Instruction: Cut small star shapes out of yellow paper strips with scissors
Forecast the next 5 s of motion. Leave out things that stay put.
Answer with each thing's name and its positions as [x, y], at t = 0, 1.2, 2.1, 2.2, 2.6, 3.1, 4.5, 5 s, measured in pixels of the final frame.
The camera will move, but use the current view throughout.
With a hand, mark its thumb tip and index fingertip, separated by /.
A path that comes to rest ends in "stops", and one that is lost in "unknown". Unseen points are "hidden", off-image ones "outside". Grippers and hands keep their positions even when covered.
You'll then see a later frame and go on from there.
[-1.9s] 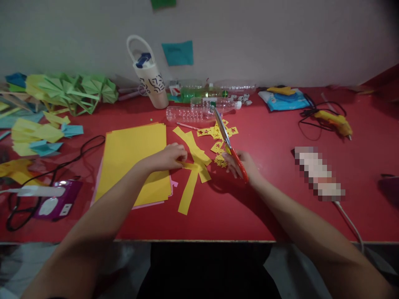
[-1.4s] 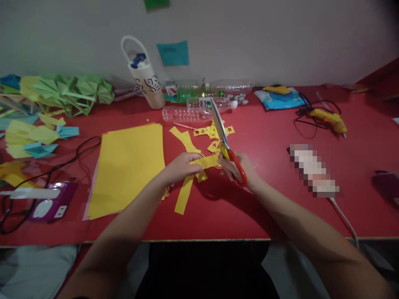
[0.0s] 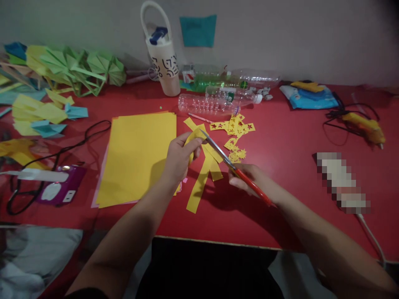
yellow paper strip: [194, 142] [195, 142] [195, 144] [196, 147] [204, 152] [205, 153] [207, 155] [201, 155]
left hand: [202, 140]/[202, 143] [206, 139]/[203, 148] [203, 138]/[204, 147] [200, 134]/[202, 148] [203, 141]/[198, 148] [203, 140]/[195, 152] [206, 141]/[203, 149] [201, 140]/[192, 152]

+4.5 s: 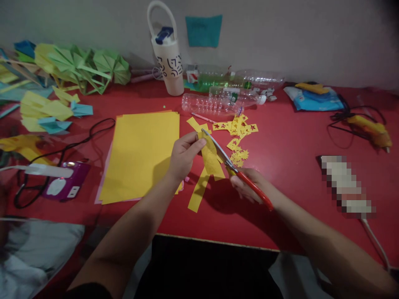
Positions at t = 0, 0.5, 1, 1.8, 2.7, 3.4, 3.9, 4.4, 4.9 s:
red-handled scissors: [234, 167] [235, 168] [237, 167] [236, 169] [237, 169] [241, 161] [235, 168] stops
yellow paper strip: [209, 154] [204, 154] [195, 147] [193, 145] [192, 144] [195, 131] [177, 133] stops
left hand: [210, 140]/[206, 148] [204, 139]/[196, 151] [203, 135]/[201, 140] [204, 139]/[199, 141] [202, 141]/[199, 143] [217, 142]/[211, 153] [200, 134]/[202, 143] stops
right hand: [224, 177]/[238, 187] [223, 179]/[241, 186] [223, 178]/[240, 185] [225, 182]/[241, 186] [227, 180]/[244, 188] [236, 170]/[240, 183] [227, 178]/[239, 186] stops

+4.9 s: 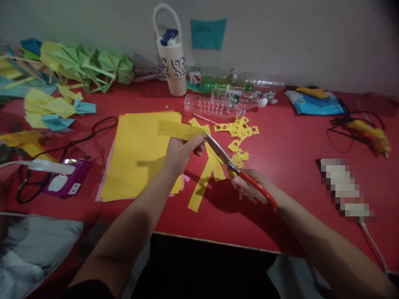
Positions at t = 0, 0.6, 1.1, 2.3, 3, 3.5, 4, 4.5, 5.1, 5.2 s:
yellow paper strip: [181, 130] [180, 129] [182, 128] [191, 146] [192, 145] [186, 136] [192, 111] [199, 110] stops
left hand: [203, 136]/[203, 146] [202, 139]/[201, 147] [201, 137]/[202, 147] [211, 136]/[207, 157] [210, 137]/[207, 157] [206, 137]/[205, 149] [199, 132]/[196, 136] [203, 133]/[198, 139] stops

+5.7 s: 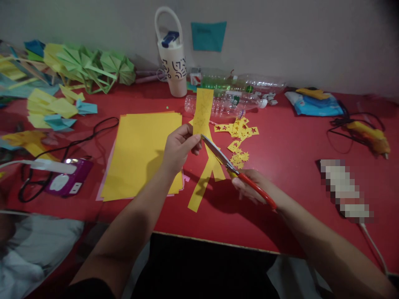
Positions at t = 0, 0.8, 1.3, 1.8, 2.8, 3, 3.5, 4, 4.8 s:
yellow paper strip: [203, 112] [187, 122] [186, 125] [186, 126] [202, 112] [208, 112] [219, 118] [221, 125] [222, 129]
left hand: [201, 137]/[195, 141] [207, 140]/[206, 144] [208, 142]/[204, 149] [208, 142]/[204, 150] [198, 134]/[194, 140] [201, 135]/[200, 138] [199, 134]/[196, 142] [200, 138]/[198, 144] [200, 140]/[196, 144]

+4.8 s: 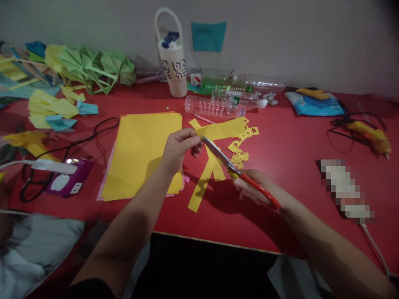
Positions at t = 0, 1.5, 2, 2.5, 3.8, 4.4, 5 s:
yellow paper strip: [222, 130] [217, 121] [220, 117] [218, 116] [217, 117] [223, 138] [218, 145]
right hand: [229, 182]/[243, 190] [225, 182]/[241, 188] [226, 182]/[235, 189] stops

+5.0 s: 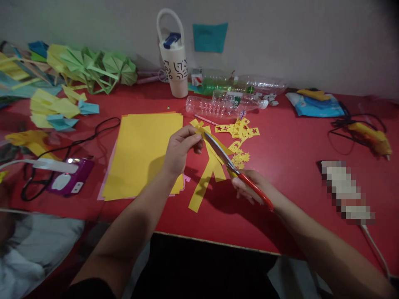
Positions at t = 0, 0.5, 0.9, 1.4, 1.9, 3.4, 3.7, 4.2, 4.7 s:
yellow paper strip: [219, 145] [219, 147] [214, 149] [214, 149] [215, 149] [222, 144] [225, 143] [226, 141] [227, 138]
left hand: [201, 136]/[198, 141] [199, 137]/[198, 144] [201, 141]/[200, 148] [200, 144]/[198, 151] [199, 144]/[196, 152] [204, 142]/[197, 142] [207, 143]/[198, 145] [208, 144]/[197, 147] [208, 143]/[201, 145]

